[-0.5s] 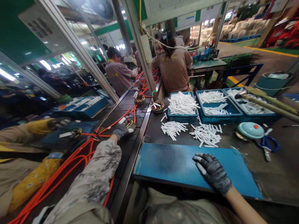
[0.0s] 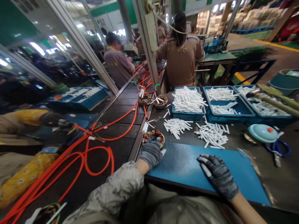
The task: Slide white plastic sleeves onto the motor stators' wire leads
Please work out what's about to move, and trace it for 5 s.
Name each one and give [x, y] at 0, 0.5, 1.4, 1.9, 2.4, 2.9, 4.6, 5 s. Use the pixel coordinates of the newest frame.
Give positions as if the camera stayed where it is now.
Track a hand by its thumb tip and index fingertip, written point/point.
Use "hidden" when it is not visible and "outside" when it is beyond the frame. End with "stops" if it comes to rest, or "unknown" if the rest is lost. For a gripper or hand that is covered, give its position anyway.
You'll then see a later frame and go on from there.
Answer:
motor stator with orange cable and sleeved leads: [153, 139] [152, 144] [165, 141] [166, 144] [168, 147] [168, 146] [172, 145] [172, 144]
left hand: [164, 151]/[160, 138] [149, 122]/[150, 120] [149, 141]/[149, 128] [158, 161]/[159, 155] [159, 139]/[165, 134] [160, 155]/[158, 152] [173, 144]/[172, 147] [171, 146]/[169, 149]
right hand: [203, 163]/[197, 159] [161, 164]/[154, 152] [175, 152]/[170, 143] [167, 157]/[161, 153] [170, 157]/[165, 152] [173, 152]/[168, 152] [177, 147]/[173, 150] unknown

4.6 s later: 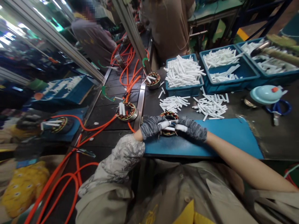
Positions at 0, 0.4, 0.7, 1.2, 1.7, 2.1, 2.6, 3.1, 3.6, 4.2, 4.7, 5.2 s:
motor stator with orange cable and sleeved leads: [169, 123] [169, 123] [169, 122] [168, 123] [169, 126] [166, 133] [169, 133] [169, 132] [170, 133] [170, 131] [169, 131] [169, 128]
left hand: [170, 122]/[170, 125] [168, 125]/[167, 128] [176, 127]/[172, 126] [175, 112]/[175, 106] [167, 117]/[171, 115] [157, 129]/[159, 124] [173, 136]/[171, 130] [171, 137]/[176, 128] [172, 138]/[175, 130] [184, 137]/[184, 125] [186, 130]/[185, 122] [171, 140]/[174, 121]

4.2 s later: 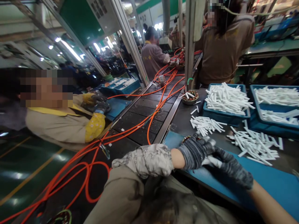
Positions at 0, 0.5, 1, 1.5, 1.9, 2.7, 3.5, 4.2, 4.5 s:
motor stator with orange cable and sleeved leads: [196, 148] [195, 148] [197, 145] [199, 145] [198, 150] [195, 143] stops
left hand: [211, 161]/[213, 150] [214, 156]/[215, 147] [196, 158]/[204, 141] [197, 162]/[200, 149] [198, 167]/[200, 153] [192, 152]/[196, 149] [190, 152]/[194, 147] [190, 154]/[197, 150] [191, 153]/[197, 150]
right hand: [205, 158]/[202, 152] [211, 154]/[208, 150] [201, 166]/[198, 163] [204, 159]/[200, 160] [211, 167]/[211, 169] [238, 157]/[237, 153] [206, 151]/[202, 146] [205, 150]/[199, 162] [203, 160]/[201, 159]

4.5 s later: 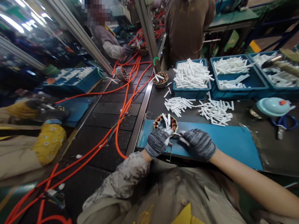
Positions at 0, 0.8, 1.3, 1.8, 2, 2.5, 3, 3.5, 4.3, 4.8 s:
motor stator with orange cable and sleeved leads: [166, 126] [164, 122] [97, 145] [88, 147] stops
left hand: [168, 136]/[173, 130] [168, 129]/[164, 121] [106, 140]/[96, 137] [162, 97]/[160, 88] [158, 104]/[156, 94] [150, 117]/[146, 109] [157, 119]/[157, 112] [159, 121]/[158, 113] stops
right hand: [178, 138]/[177, 138] [194, 133]/[191, 135] [223, 150]/[218, 144] [221, 147]/[216, 142] [219, 148]/[215, 143] [220, 148]/[218, 142] stops

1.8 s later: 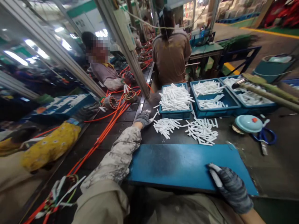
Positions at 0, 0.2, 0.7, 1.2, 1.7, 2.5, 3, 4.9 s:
left hand: [153, 118]/[150, 110] [148, 125]/[146, 116] [141, 140]/[137, 132] [148, 142]/[148, 134] [150, 144]/[149, 135] stops

